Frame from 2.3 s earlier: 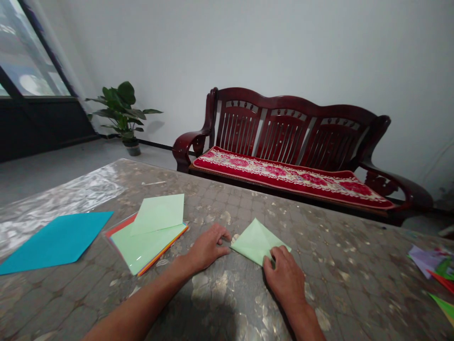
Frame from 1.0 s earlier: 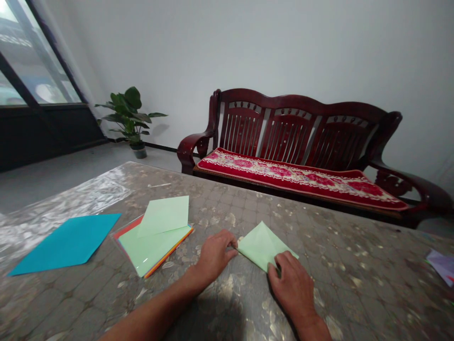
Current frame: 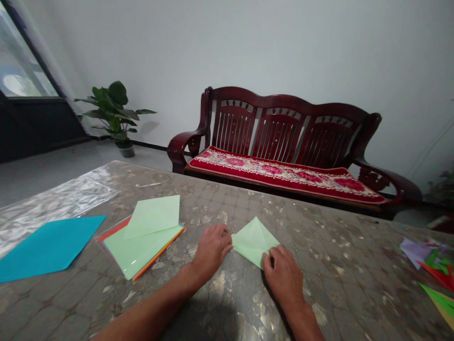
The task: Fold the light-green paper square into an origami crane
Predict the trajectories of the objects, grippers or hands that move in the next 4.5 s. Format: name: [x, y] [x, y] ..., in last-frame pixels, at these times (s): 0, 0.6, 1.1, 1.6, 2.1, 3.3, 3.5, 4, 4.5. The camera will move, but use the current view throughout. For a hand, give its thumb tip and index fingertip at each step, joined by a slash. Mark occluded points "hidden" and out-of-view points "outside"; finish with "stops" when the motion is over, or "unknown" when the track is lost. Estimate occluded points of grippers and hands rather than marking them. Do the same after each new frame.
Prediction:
left hand: [229, 245]/[229, 247] [235, 242]/[234, 248] [233, 246]/[233, 249] [232, 247]/[232, 249] [232, 249]/[230, 246] [235, 250]/[240, 248] [237, 258]/[241, 253] [251, 296]/[251, 257] [235, 279]/[240, 250]
right hand: [268, 253]/[269, 263] [270, 253]/[270, 259] [270, 254]/[271, 261] [270, 253]/[271, 260] [270, 253]/[271, 260] [269, 254]/[271, 258] [270, 254]/[271, 259] [266, 260]/[258, 252] [268, 271]/[258, 265]

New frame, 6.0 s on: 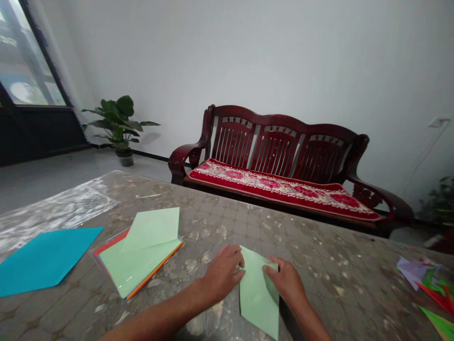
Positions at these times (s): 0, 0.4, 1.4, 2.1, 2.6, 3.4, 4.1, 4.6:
light-green folded origami paper: [259, 289] [253, 294] [264, 289] [251, 257] [247, 243] [251, 247] [255, 248] [257, 247]
left hand: [238, 272]/[243, 268] [245, 285]/[245, 261] [241, 271]/[248, 251] [239, 267]/[236, 266] [238, 272]/[238, 266] [231, 283]/[236, 271] [227, 265]/[230, 267] [229, 264]/[229, 269]
right hand: [266, 266]/[263, 263] [267, 274]/[259, 260] [270, 264]/[259, 258] [264, 265]/[259, 248] [259, 271]/[248, 260] [255, 269]/[254, 275] [250, 269]/[249, 277] [250, 267]/[249, 275]

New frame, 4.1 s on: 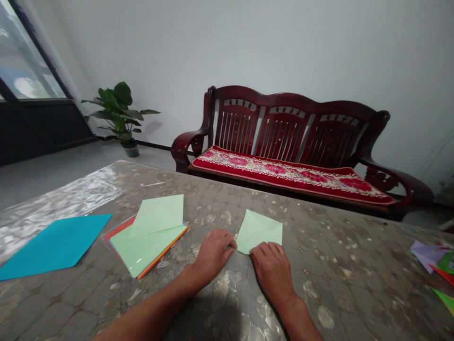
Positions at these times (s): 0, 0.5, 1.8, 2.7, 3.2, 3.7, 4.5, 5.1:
right hand: [254, 252]/[254, 259] [254, 250]/[254, 258] [254, 248]/[256, 255] [272, 256]/[264, 255] [268, 249]/[268, 255] [265, 249]/[265, 255] [268, 247]/[271, 252] [269, 247]/[263, 241]

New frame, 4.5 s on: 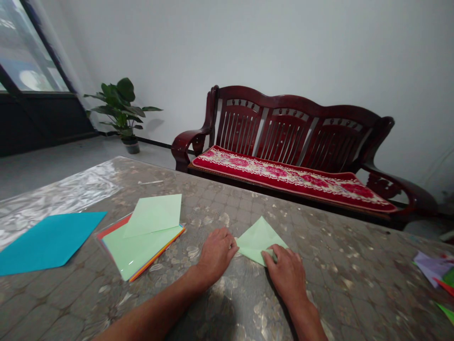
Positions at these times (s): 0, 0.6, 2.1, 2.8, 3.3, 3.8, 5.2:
light-green folded origami paper: [261, 241] [259, 239] [263, 243] [262, 242] [262, 242] [262, 241] [265, 279]
left hand: [235, 246]/[232, 249] [235, 247]/[232, 248] [218, 242]/[226, 240] [229, 272]/[237, 257] [226, 269]/[235, 254] [225, 267]/[234, 251] [250, 274]/[243, 250]
right hand: [266, 252]/[270, 258] [268, 253]/[261, 247] [250, 262]/[236, 249] [250, 261]/[239, 251] [251, 262]/[240, 251] [252, 261]/[240, 250] [272, 251]/[281, 235]

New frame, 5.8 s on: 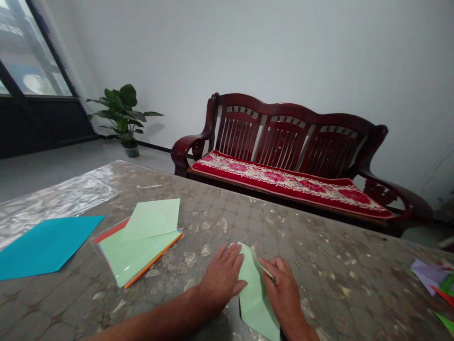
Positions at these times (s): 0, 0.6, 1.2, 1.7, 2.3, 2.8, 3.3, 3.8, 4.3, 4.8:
light-green folded origami paper: [256, 292] [251, 293] [249, 294] stops
right hand: [264, 271]/[256, 259] [269, 289]/[249, 267] [258, 289]/[246, 266] [257, 293]/[243, 272] [257, 290]/[243, 274] [258, 291]/[242, 274] [260, 293]/[241, 273] stops

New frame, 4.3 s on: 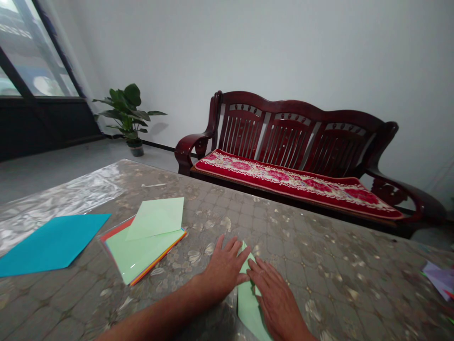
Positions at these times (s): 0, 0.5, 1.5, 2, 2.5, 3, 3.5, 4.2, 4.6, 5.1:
light-green folded origami paper: [250, 296] [251, 296] [257, 297] [256, 297] [257, 297] [256, 294] [254, 282] [254, 278] [257, 275] [259, 258]
left hand: [251, 278]/[250, 250] [251, 277]/[249, 249] [258, 287]/[253, 252] [255, 301]/[253, 251] [259, 271]/[255, 249] [261, 265]/[258, 239] [265, 244]/[261, 228] [250, 254]/[255, 237] [250, 281]/[255, 242] [237, 242]/[244, 237]
right hand: [265, 294]/[245, 272] [263, 292]/[245, 270] [273, 290]/[254, 270] [269, 290]/[257, 284] [267, 284]/[266, 297] [269, 274]/[270, 255] [270, 265]/[272, 248] [272, 277]/[270, 254] [276, 266]/[270, 248] [285, 264]/[287, 242]

